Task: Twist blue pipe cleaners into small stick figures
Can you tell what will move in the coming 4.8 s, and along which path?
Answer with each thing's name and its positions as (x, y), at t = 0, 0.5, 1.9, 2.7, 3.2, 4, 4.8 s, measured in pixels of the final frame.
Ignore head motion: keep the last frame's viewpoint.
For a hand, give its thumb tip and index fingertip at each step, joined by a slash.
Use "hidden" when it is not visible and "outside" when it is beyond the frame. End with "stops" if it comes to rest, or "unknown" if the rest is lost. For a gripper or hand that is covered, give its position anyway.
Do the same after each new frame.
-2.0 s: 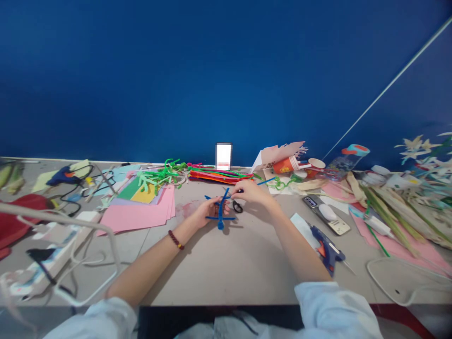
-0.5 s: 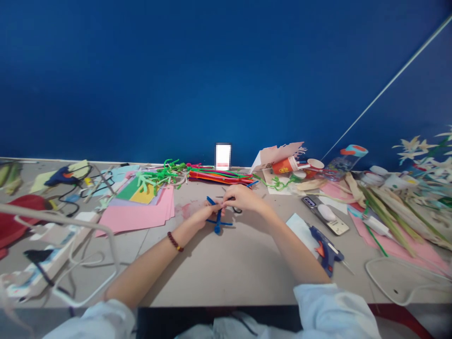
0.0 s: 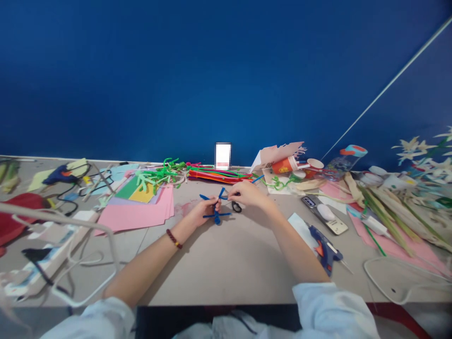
blue pipe cleaner stick figure: (216, 208) (219, 217) (221, 214) (215, 209) (218, 221) (219, 212) (216, 211)
left hand: (220, 200)/(219, 204) (228, 209)/(226, 213) (228, 204)/(228, 210) (219, 198)/(219, 203) (229, 213)/(228, 219) (222, 201)/(223, 208) (224, 202)/(223, 206)

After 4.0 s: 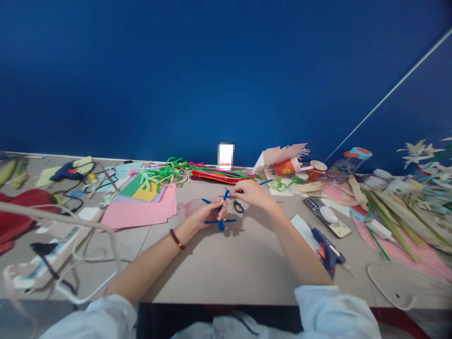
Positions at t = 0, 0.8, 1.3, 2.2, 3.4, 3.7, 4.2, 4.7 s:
right hand: (232, 195)/(232, 198) (231, 194)/(232, 198) (223, 197)/(225, 200) (224, 198)/(226, 200) (226, 196)/(229, 199) stops

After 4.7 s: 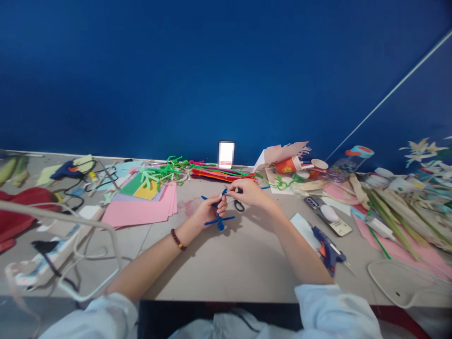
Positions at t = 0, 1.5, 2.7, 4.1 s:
left hand: (223, 197)/(223, 201) (225, 198)/(227, 197) (228, 205)/(226, 208) (228, 204)/(226, 208)

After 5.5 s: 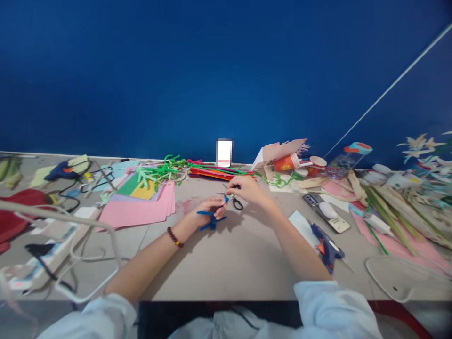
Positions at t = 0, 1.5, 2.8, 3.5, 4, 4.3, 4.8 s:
blue pipe cleaner stick figure: (214, 213) (217, 207) (214, 210) (213, 204) (215, 200) (216, 203) (221, 207)
left hand: (226, 204)/(224, 207) (226, 197)/(226, 200) (227, 204)/(227, 208) (220, 192)/(219, 197) (220, 190)/(222, 192) (221, 194)/(222, 197) (225, 204)/(226, 209)

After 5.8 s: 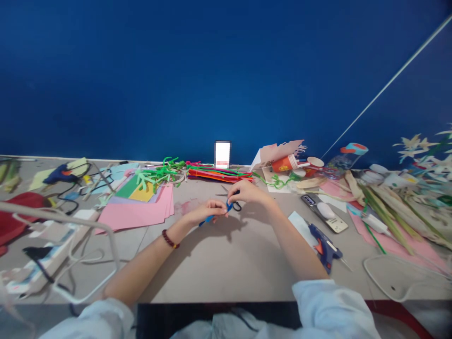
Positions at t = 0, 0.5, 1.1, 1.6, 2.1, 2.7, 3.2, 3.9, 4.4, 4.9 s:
blue pipe cleaner stick figure: (215, 214) (210, 203) (212, 206) (220, 208) (221, 204) (219, 206) (213, 199) (215, 201) (223, 213) (213, 198)
left hand: (227, 211)/(227, 216) (219, 198)/(216, 201) (221, 201)/(221, 206) (228, 204)/(228, 203) (224, 200)/(224, 202) (219, 200)/(222, 201) (216, 193)/(215, 194) (219, 195)/(217, 197) (226, 210)/(226, 214) (217, 193)/(215, 195)
right hand: (229, 200)/(228, 201) (222, 197)/(221, 201) (224, 194)/(222, 198) (229, 189)/(228, 192) (232, 191)/(229, 194) (222, 194)/(223, 196) (222, 192)/(222, 194) (224, 193)/(224, 196) (229, 203)/(228, 203) (224, 197)/(223, 199)

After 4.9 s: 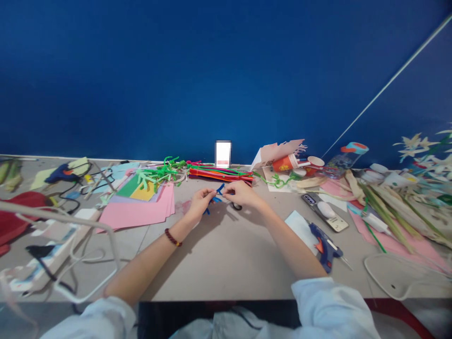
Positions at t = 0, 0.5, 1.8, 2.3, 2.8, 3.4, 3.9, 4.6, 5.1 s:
blue pipe cleaner stick figure: (214, 197) (219, 208) (218, 204) (216, 201) (216, 199) (217, 196) (217, 202) (217, 198) (218, 205)
left hand: (218, 192)/(216, 194) (227, 205)/(223, 207) (223, 199)/(219, 203) (222, 195)/(218, 200) (219, 195)/(219, 198) (219, 192)/(218, 193) (219, 193)/(219, 198) (220, 193)/(218, 195) (220, 199)/(221, 202)
right hand: (225, 196)/(224, 198) (227, 198)/(225, 199) (225, 196)/(225, 198) (219, 195)/(217, 193) (221, 195)/(222, 197) (219, 190)/(220, 189) (221, 192)/(221, 192) (218, 189)/(219, 189) (223, 195)/(221, 198)

